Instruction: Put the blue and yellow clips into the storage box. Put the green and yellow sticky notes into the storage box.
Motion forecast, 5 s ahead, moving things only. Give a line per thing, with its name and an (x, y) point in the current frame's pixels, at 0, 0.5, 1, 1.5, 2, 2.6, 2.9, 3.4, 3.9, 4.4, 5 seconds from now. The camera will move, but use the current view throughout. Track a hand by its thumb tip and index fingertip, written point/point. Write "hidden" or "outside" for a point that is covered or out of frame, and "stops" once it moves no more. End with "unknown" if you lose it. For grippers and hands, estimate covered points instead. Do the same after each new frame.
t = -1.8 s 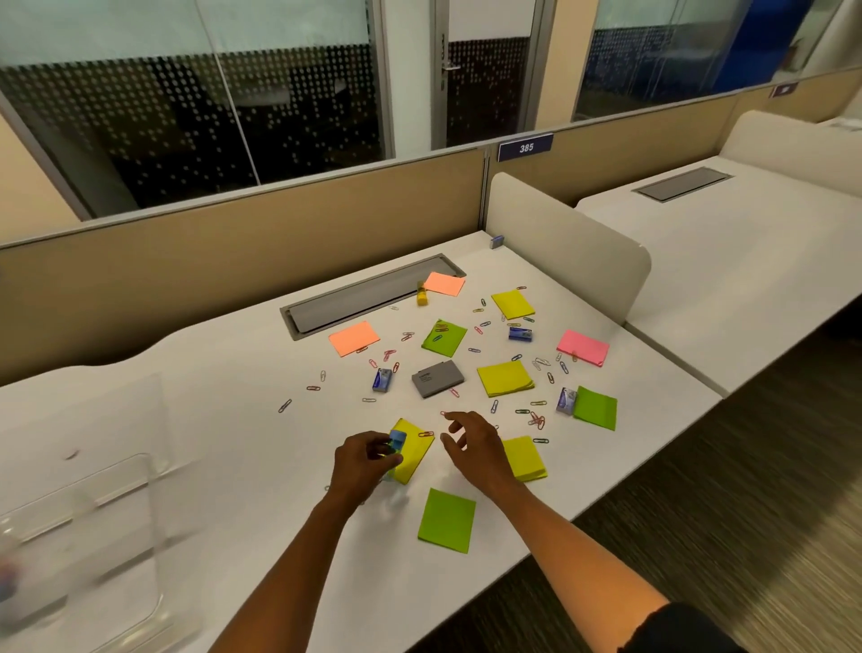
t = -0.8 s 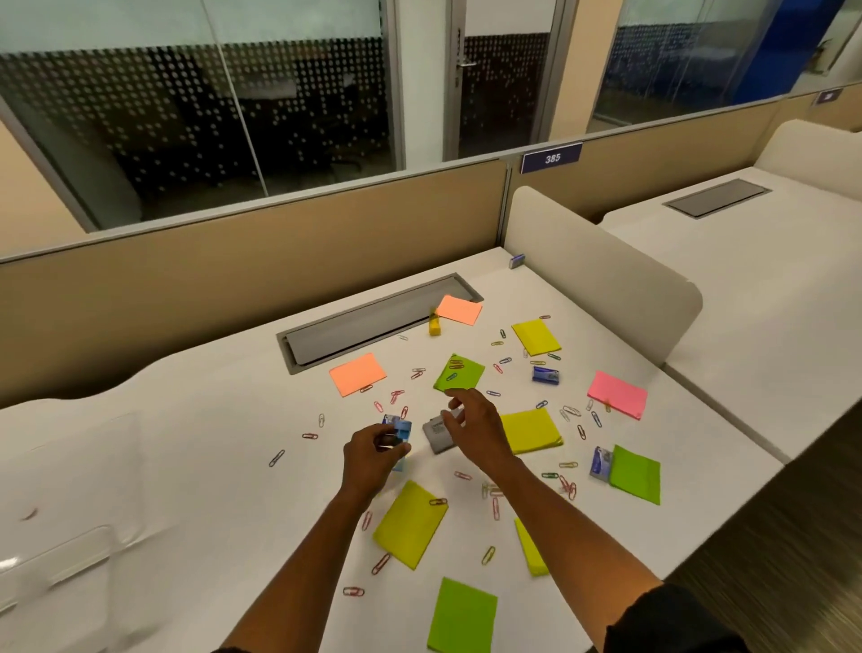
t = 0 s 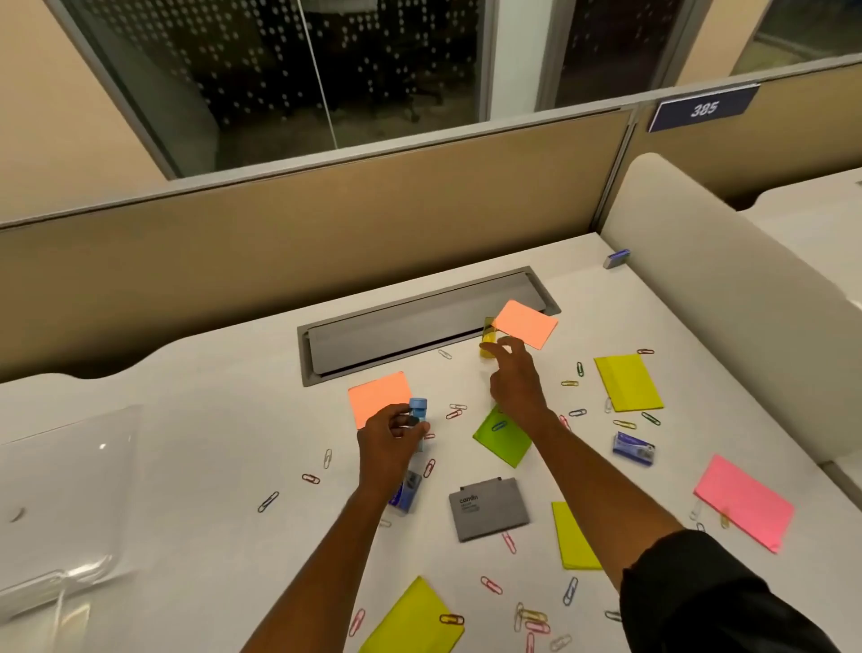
blue clip: (418, 411) (407, 406) (410, 439) (292, 501) (40, 597) outside outside outside outside stops
yellow clip: (488, 338) (493, 342) (467, 390) (368, 456) (110, 569) outside outside outside stops
left hand: (426, 423)/(408, 405) (416, 419)/(396, 403) (418, 465)/(397, 439) (286, 542)/(270, 511) outside outside outside outside outside/(21, 637) outside outside
right hand: (501, 374)/(486, 346) (494, 368)/(489, 354) (469, 400)/(486, 404) (353, 484)/(359, 455) (69, 615)/(89, 565) outside outside outside (112, 626)/(116, 594) outside/(300, 626) outside

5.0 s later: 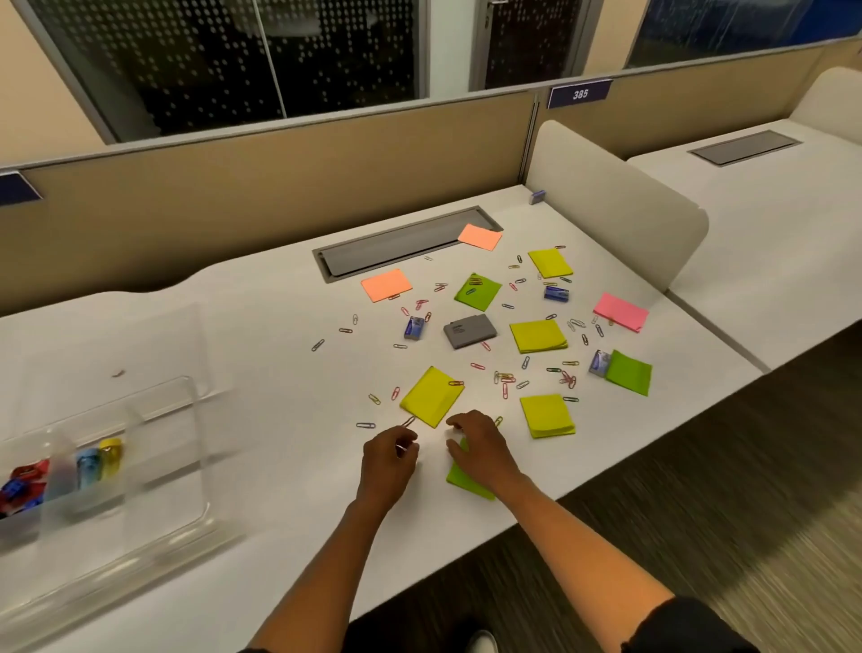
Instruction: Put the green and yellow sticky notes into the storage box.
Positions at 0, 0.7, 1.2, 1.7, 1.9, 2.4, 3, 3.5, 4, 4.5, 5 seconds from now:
green sticky note pad: (470, 474) (479, 478) (459, 420) (447, 404) (449, 405) (450, 416) (439, 404) (435, 423) (392, 451) (362, 481) (373, 478)
yellow sticky note pad: (547, 416) (547, 416) (547, 416) (547, 416) (540, 415) (543, 414) (500, 366) (424, 400) (369, 433) (337, 466) (348, 461)
left hand: (413, 447)/(416, 439) (440, 443)/(440, 435) (422, 390)/(454, 402) (440, 401)/(441, 388) (441, 400)/(440, 389) (443, 412)/(443, 404) (433, 395)/(436, 390) (427, 403)/(425, 393) (382, 443)/(376, 426) (351, 476)/(345, 459) (362, 470)/(355, 453)
right hand: (450, 442)/(449, 424) (479, 461)/(469, 443) (473, 393)/(463, 388) (514, 382)/(514, 369) (542, 408)/(564, 394) (539, 429)/(568, 405) (523, 370)/(529, 353) (448, 395)/(453, 395) (440, 422)/(440, 406) (416, 418)/(432, 375) (427, 417)/(441, 368)

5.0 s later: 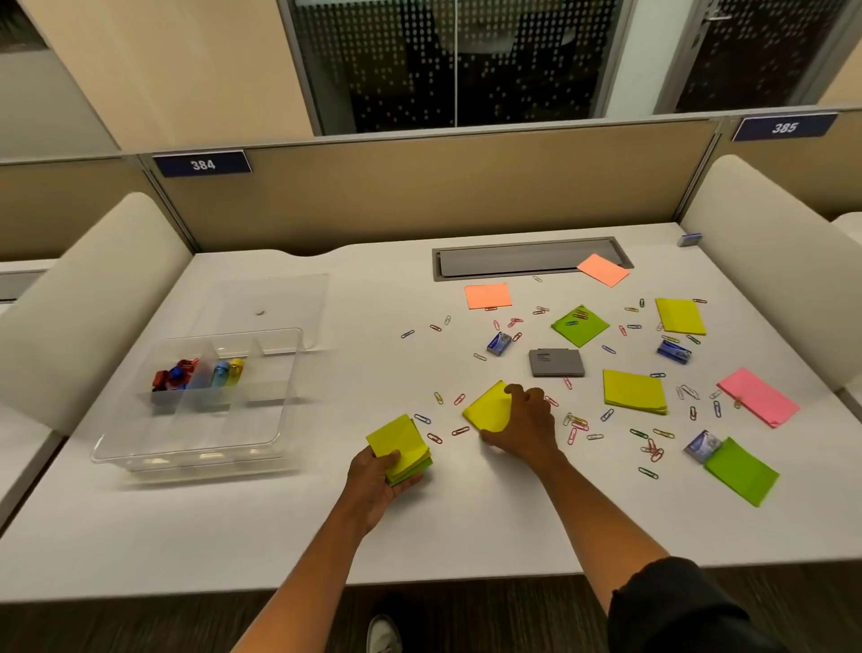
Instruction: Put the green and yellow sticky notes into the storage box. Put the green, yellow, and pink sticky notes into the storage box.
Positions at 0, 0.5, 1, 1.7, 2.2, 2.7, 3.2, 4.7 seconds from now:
green sticky note pad: (409, 467) (401, 448) hidden hidden hidden hidden hidden hidden
yellow sticky note pad: (397, 444) (379, 425) hidden hidden hidden hidden hidden hidden
yellow sticky note pad: (490, 408) (433, 402) (337, 382) (276, 349) (282, 362) (289, 373) stops
left hand: (400, 456)/(401, 439) (387, 435)/(394, 420) (344, 387)/(352, 379) (246, 348)/(246, 336) (230, 365)/(224, 337) (241, 361)/(238, 332) (316, 363)/(315, 330) (665, 428)/(656, 397)
right hand: (478, 432)/(509, 389) (434, 437)/(456, 382) (338, 419)/(350, 351) (282, 347)/(284, 325) (280, 347)/(276, 331) (284, 341)/(294, 312) (345, 363)/(380, 333) (721, 467)/(770, 442)

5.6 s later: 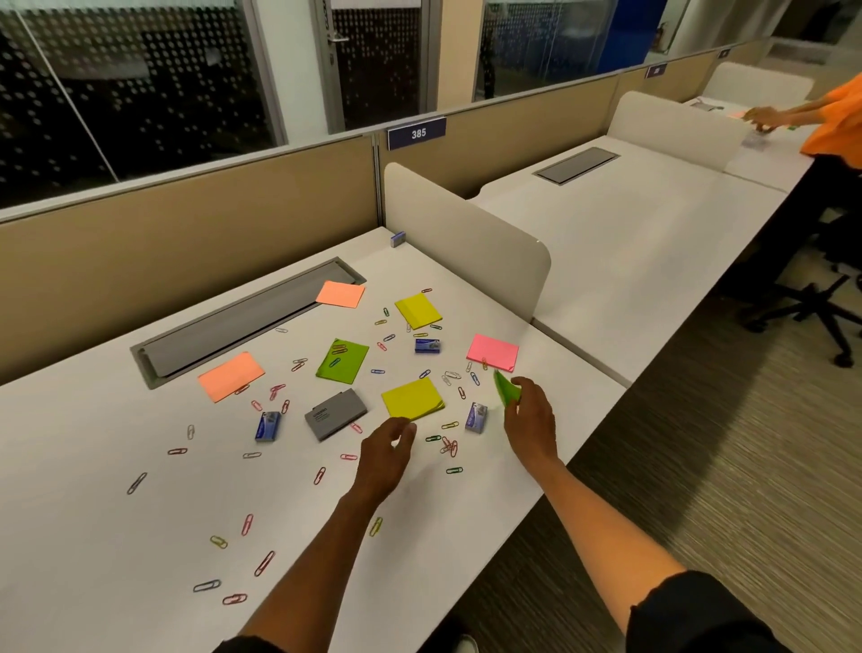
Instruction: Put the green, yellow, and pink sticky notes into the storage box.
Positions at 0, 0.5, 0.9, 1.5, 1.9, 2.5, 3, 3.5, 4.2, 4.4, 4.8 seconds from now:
green sticky note pad: (506, 389) (372, 439) (337, 438) (359, 403) (382, 393) (412, 369) (435, 350) (432, 350) hidden hidden hidden
yellow sticky note pad: (412, 400) (412, 400) (412, 400) (406, 403) (415, 393) (399, 386) (398, 390) (396, 389) (386, 395) (373, 390) (348, 380)
pink sticky note pad: (493, 351) (493, 351) (493, 351) (493, 351) (493, 351) (493, 351) (485, 350) (482, 352) (389, 366) (384, 375) (361, 379)
left hand: (411, 425)/(411, 420) (371, 413)/(385, 418) (348, 440)/(344, 428) (345, 424)/(336, 412) (357, 418)/(351, 404) (397, 383)/(389, 377) (397, 387)/(388, 379) (395, 385)/(386, 377) (375, 360)/(374, 361) (382, 371)/(372, 362) (359, 376)/(348, 368)
right hand: (513, 402)/(514, 383) (413, 433)/(405, 431) (431, 434)/(417, 408) (412, 418)/(401, 372) (421, 373)/(415, 371) (417, 366)/(415, 368) (498, 359)/(496, 334) (503, 343)/(492, 336) (403, 355)/(400, 350) (398, 350)/(396, 354) (427, 319)/(434, 309)

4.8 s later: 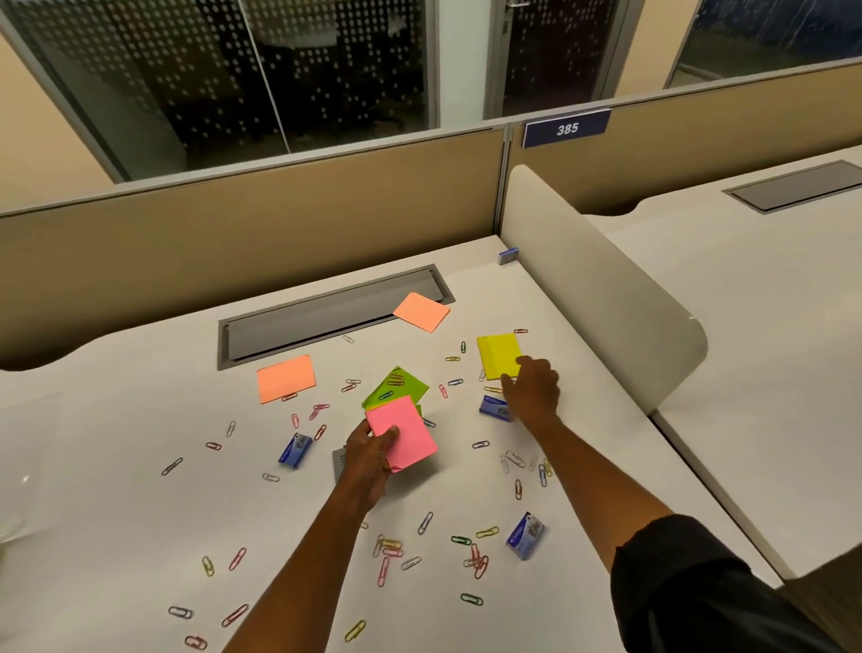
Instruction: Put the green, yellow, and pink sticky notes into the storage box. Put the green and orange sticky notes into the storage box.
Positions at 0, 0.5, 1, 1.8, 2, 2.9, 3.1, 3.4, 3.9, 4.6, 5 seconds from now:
yellow sticky note pad: (386, 429) (363, 400) (361, 399) hidden hidden hidden hidden hidden hidden hidden hidden
pink sticky note pad: (401, 432) (387, 427) (386, 426) (311, 467) (263, 493) outside outside hidden hidden hidden hidden
yellow sticky note pad: (500, 355) (495, 349) (492, 345) (312, 421) (257, 451) outside outside outside outside stops
left hand: (397, 430)/(391, 415) (383, 423)/(375, 412) (381, 425)/(373, 411) (267, 430)/(281, 425) (228, 457)/(232, 446) outside outside outside outside (45, 546)/(61, 502) (194, 497)/(194, 452)
right hand: (505, 376)/(519, 364) (480, 370)/(514, 345) (498, 350)/(510, 339) (323, 421)/(329, 414) (255, 458)/(270, 443) outside outside outside outside (172, 482)/(192, 435) (306, 441)/(330, 404)

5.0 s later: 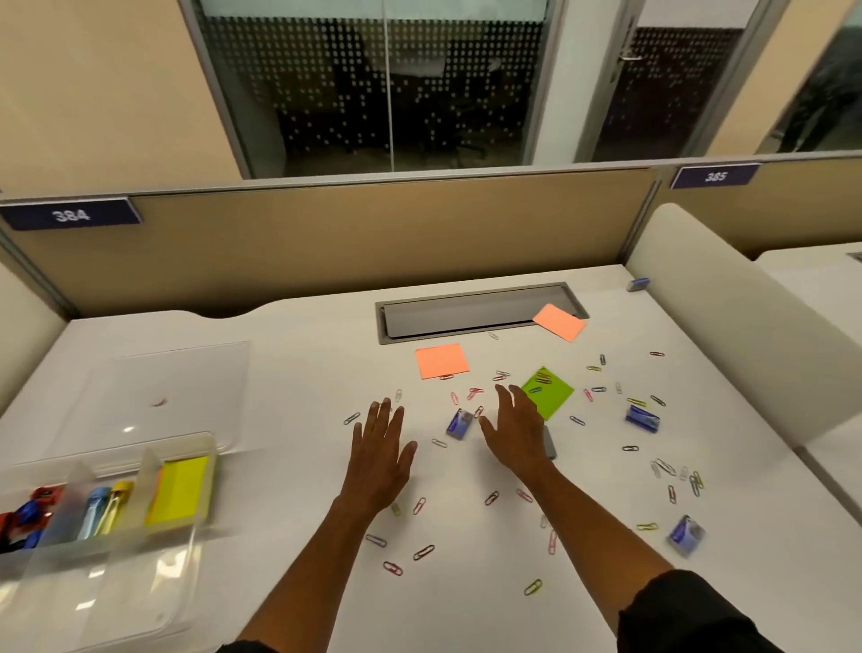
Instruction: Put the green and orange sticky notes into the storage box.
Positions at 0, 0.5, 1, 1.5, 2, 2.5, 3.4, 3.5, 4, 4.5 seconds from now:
green sticky note pad: (545, 392) (545, 392) (534, 398) (537, 403) (529, 379) (491, 380) (464, 364) (463, 365) (460, 378) (438, 399)
orange sticky note pad: (559, 322) (559, 322) (559, 322) (559, 322) (559, 322) (559, 322) (554, 318) (554, 320) (541, 343) (465, 378)
left hand: (412, 440)/(397, 405) (478, 425)/(460, 394) (475, 423)/(460, 392) (471, 420)/(455, 392) (508, 397)/(485, 380) (490, 386)/(491, 388) (467, 369)/(465, 362) (466, 370)/(464, 363) (467, 387)/(460, 382) (439, 403)/(434, 391)
right hand: (483, 414)/(501, 387) (539, 408)/(568, 377) (530, 419)/(560, 376) (548, 418)/(560, 372) (559, 367)/(555, 360) (546, 369)/(550, 358) (555, 331)/(576, 311) (553, 334)/(577, 312) (562, 350)/(561, 349) (491, 392)/(489, 387)

